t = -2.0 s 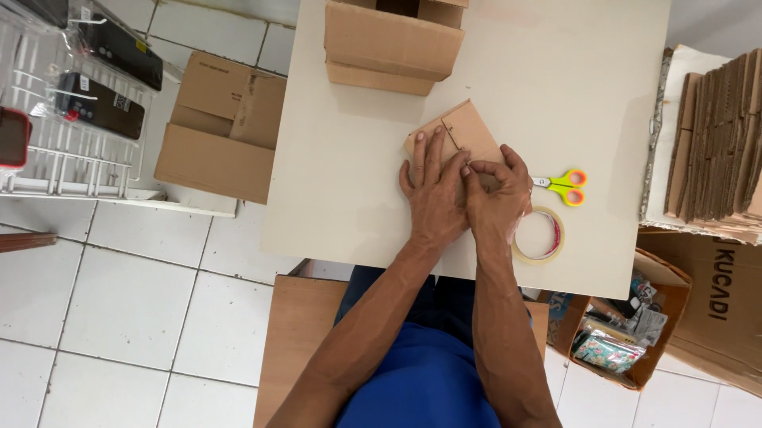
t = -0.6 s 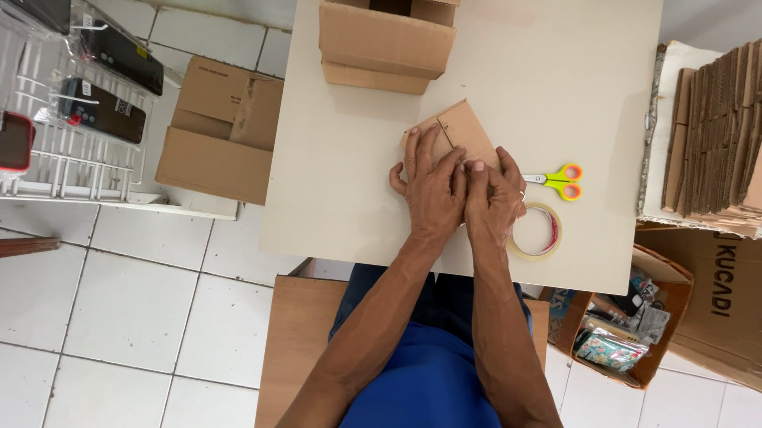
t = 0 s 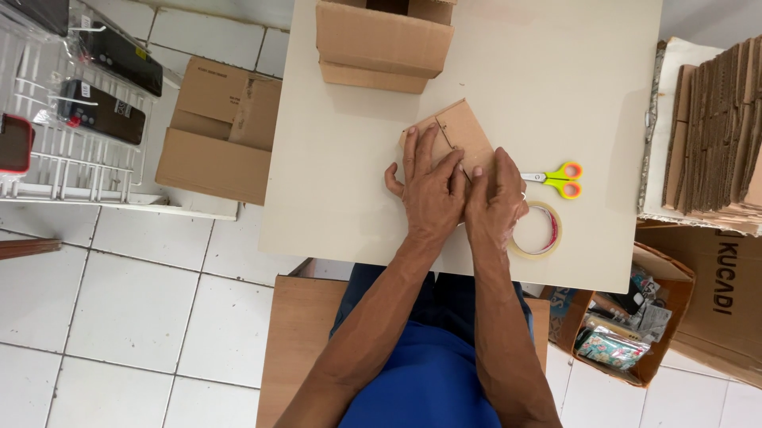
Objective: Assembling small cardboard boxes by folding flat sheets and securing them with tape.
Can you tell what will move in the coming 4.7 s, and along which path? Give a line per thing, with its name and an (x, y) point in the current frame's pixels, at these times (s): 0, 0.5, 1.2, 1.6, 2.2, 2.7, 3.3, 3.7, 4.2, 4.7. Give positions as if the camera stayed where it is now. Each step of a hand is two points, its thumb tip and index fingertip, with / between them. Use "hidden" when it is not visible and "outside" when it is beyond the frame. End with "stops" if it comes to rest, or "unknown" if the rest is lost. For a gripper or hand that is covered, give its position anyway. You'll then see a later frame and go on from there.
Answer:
small brown cardboard box: (455, 155) (456, 155) (455, 163) (440, 171) (370, 149) (365, 161) (395, 13) (392, 3) outside (404, 11)
left hand: (457, 164)/(461, 157) (457, 164)/(461, 156) (442, 163)/(431, 137) (433, 164)/(381, 141) (342, 135)/(317, 140) (322, 155)/(303, 145) outside outside outside outside
right hand: (481, 170)/(490, 155) (466, 160)/(492, 145) (483, 152)/(482, 142) (457, 173)/(466, 145) (382, 183)/(413, 126) (382, 211)/(406, 146) (418, 86)/outside (420, 61)/outside (416, 56)/outside (417, 71)/outside

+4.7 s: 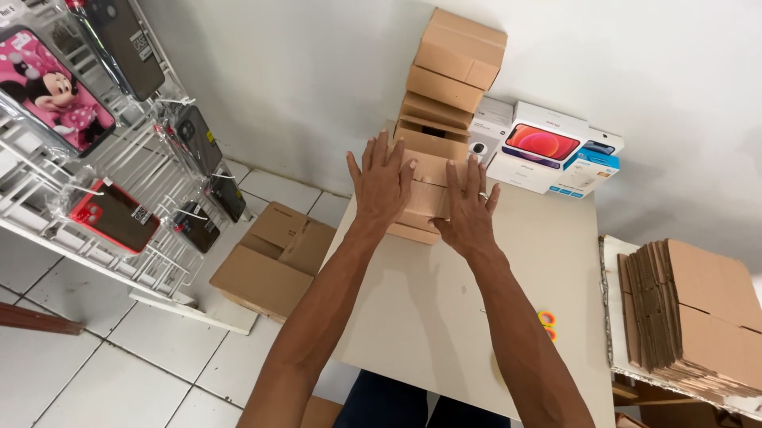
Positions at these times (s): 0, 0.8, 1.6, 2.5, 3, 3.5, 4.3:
left hand: (412, 160)/(401, 142) (425, 196)/(414, 170) (422, 210)/(417, 171) (432, 208)/(420, 170) (428, 198)/(394, 152) (435, 223)/(380, 177) (425, 170)/(392, 168)
right hand: (433, 222)/(448, 165) (422, 208)/(436, 174) (423, 154)/(430, 135) (452, 138)/(463, 126) (527, 190)/(510, 186) (533, 258)/(514, 246) (451, 193)/(462, 198)

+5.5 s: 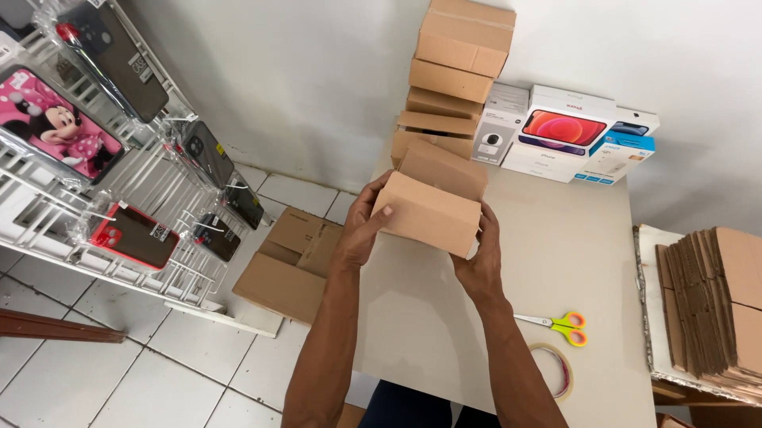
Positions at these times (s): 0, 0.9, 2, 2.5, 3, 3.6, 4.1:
small brown cardboard box: (431, 204) (418, 232) (377, 303) (386, 255) (421, 196) (424, 187) (426, 181)
small brown cardboard box with open flaps: hidden hidden (420, 208) (420, 206) (421, 233) stops
left hand: (394, 204)/(389, 172) (377, 253)/(375, 201) (342, 305)/(350, 254) (346, 260)/(344, 208) (392, 210)/(382, 167) (405, 187)/(399, 163) (423, 213)/(414, 177)
right hand: (448, 239)/(471, 209) (477, 249)/(470, 243) (474, 205)/(453, 196) (462, 202)/(451, 193) (465, 196)/(486, 175) (427, 215)/(441, 181) (427, 219)/(442, 183)

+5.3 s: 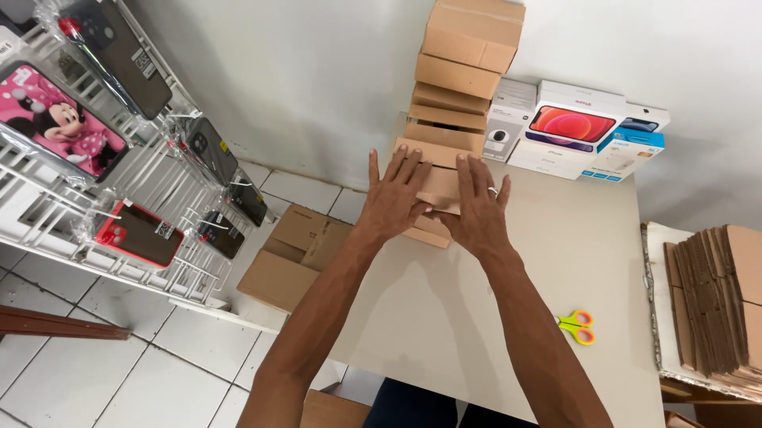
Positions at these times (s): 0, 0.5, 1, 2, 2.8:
left hand: (431, 206)/(429, 164) (425, 205)/(425, 152) (428, 205)/(409, 146) (408, 177)/(390, 170) (382, 232)/(371, 218)
right hand: (439, 217)/(458, 157) (454, 240)/(499, 184) (463, 297)/(503, 254) (473, 213)/(480, 197) (479, 346)/(489, 314)

